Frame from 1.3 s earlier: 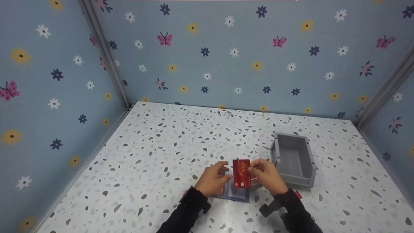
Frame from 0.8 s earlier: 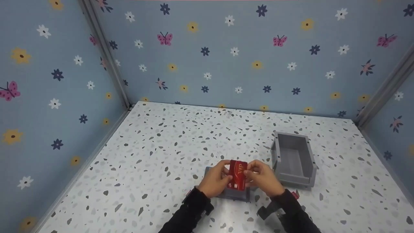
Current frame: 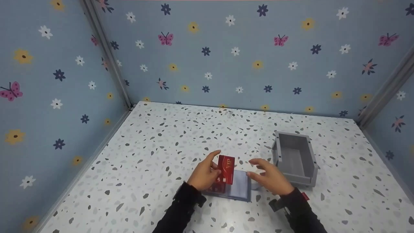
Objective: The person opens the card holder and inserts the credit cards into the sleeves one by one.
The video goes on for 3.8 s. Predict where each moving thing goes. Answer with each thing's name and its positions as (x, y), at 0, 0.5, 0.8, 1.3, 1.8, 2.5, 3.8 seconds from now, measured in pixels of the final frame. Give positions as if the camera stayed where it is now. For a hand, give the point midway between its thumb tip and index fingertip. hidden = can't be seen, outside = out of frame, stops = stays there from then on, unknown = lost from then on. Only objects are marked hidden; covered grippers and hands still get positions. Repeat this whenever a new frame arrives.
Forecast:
red VIP credit card: (226, 170) (223, 176) (222, 179) (224, 182) (230, 183) (237, 184) (237, 184)
left hand: (215, 158) (213, 165) (212, 168) (214, 171) (220, 172) (228, 175) (211, 173)
right hand: (243, 165) (237, 176) (237, 182) stops

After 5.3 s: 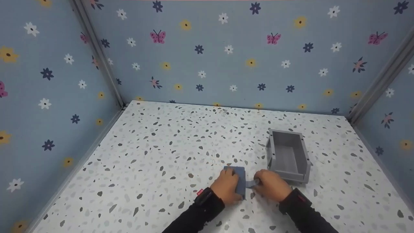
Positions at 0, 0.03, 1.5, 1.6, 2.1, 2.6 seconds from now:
right hand: (249, 181) (249, 181) (234, 175) stops

